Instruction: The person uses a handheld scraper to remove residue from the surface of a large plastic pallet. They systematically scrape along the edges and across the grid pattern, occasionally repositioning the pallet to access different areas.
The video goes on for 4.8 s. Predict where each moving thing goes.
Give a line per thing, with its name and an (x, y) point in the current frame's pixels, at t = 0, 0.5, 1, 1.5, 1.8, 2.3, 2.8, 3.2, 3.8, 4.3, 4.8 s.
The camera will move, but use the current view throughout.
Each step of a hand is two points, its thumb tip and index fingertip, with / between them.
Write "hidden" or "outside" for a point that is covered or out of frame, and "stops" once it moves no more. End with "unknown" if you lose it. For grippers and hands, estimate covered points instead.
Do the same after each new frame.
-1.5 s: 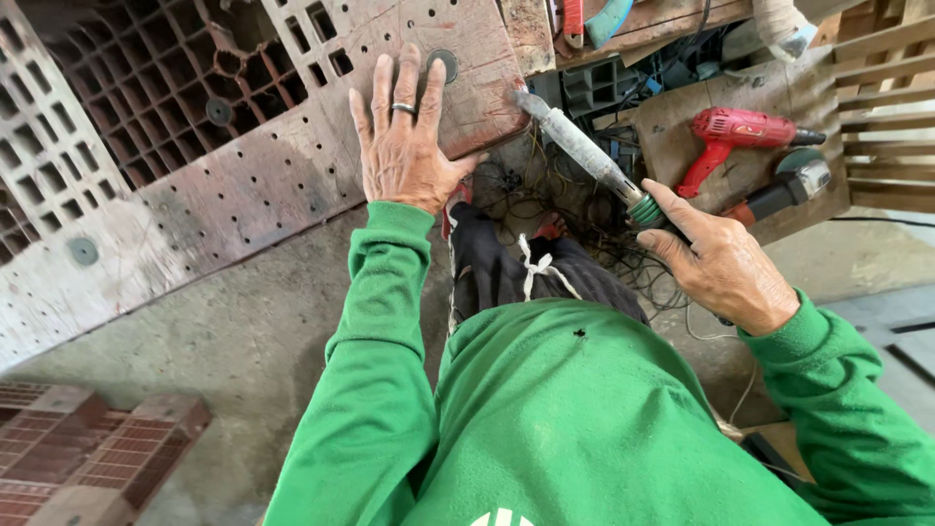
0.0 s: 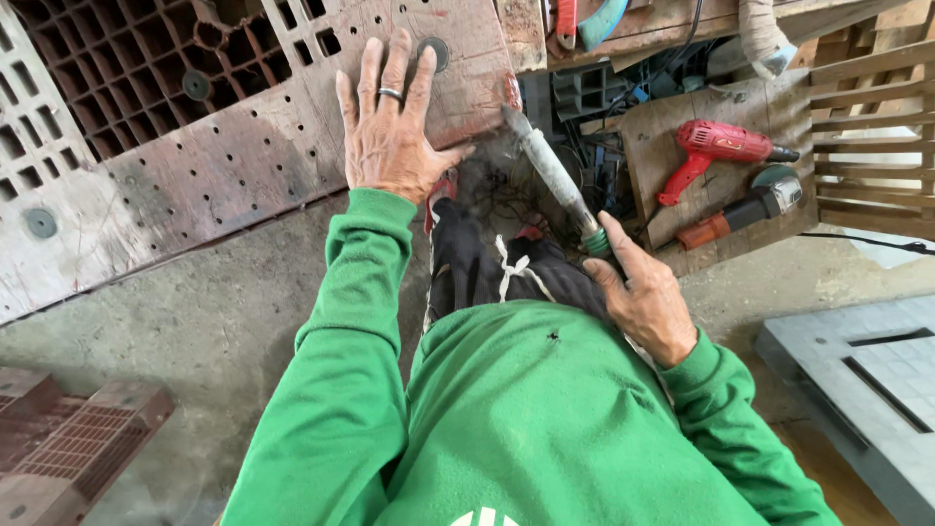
soldering iron with green handle and flat scraper tip: (579, 215) (602, 186) (608, 178) (582, 198) (577, 189) (569, 199) (565, 203) (574, 201) (571, 218) (581, 211) (582, 210)
right hand: (588, 265)/(604, 212) (625, 244)/(634, 179) (633, 235)/(641, 174) (603, 258)/(615, 190) (588, 251)/(612, 181) (576, 266)/(600, 202) (568, 266)/(596, 204) (582, 265)/(601, 214) (590, 262)/(577, 233) (594, 259)/(602, 220) (592, 265)/(607, 206)

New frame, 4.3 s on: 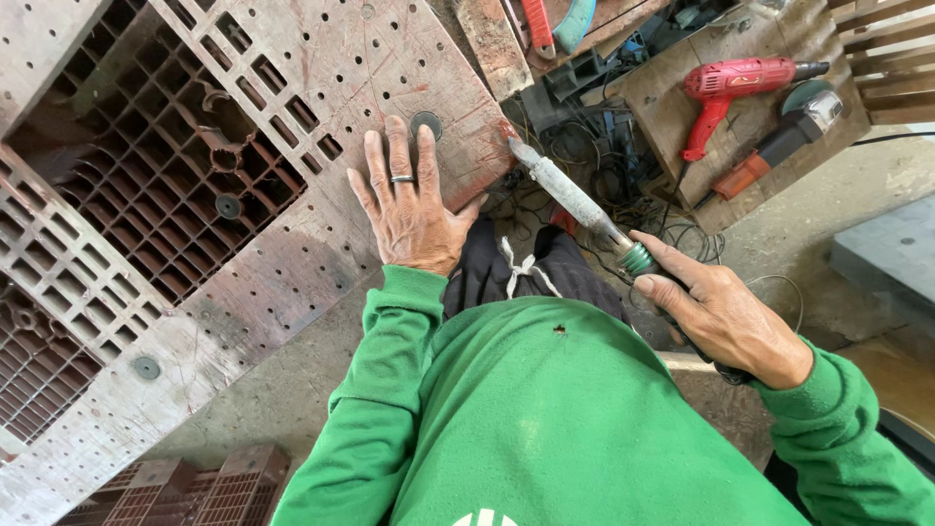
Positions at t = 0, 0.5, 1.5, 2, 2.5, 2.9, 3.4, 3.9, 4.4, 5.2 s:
soldering iron with green handle and flat scraper tip: (611, 234) (613, 238) (566, 270) (554, 272) (572, 257) (567, 272) (600, 253) (621, 218) (622, 182) (625, 179)
left hand: (483, 207)/(424, 128) (483, 206)/(424, 127) (466, 49)/outside (468, 49)/outside (469, 49)/outside (469, 48)/outside (462, 42)/outside stops
right hand: (638, 282)/(635, 235) (638, 292)/(637, 228) (563, 318)/(590, 272) (549, 324)/(575, 275) (569, 310)/(593, 262) (583, 323)/(574, 279) (623, 300)/(618, 249) (650, 274)/(650, 206) (666, 232)/(653, 171) (670, 230)/(656, 170)

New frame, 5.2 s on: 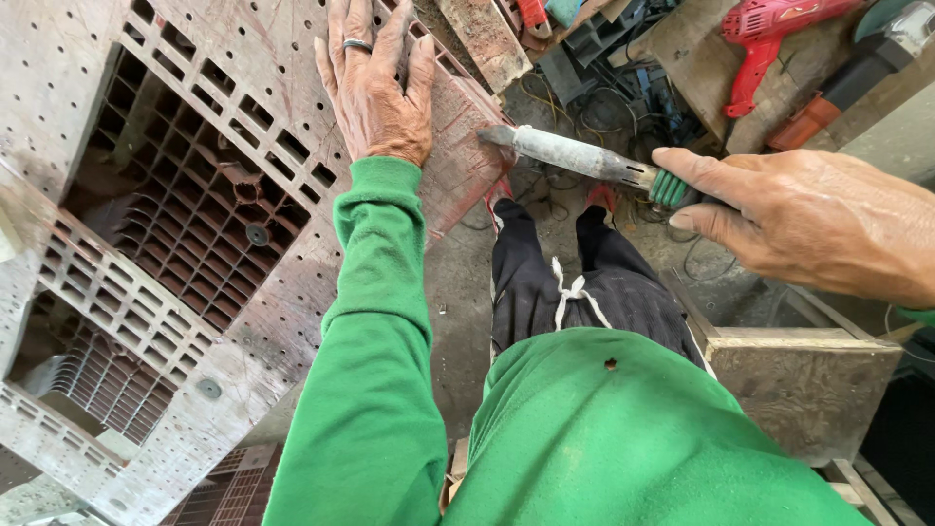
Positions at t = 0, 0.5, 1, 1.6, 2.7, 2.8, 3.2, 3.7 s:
soldering iron with green handle and flat scraper tip: (631, 172) (628, 185) (637, 205) (636, 184) (644, 176) (647, 174) (656, 165) (669, 165)
right hand: (687, 228)/(669, 156) (675, 240)/(655, 176) (694, 233)/(651, 213) (697, 192)/(648, 190) (692, 195)/(661, 179) (691, 199)/(666, 169) (709, 205)/(679, 149) (741, 207)/(697, 136)

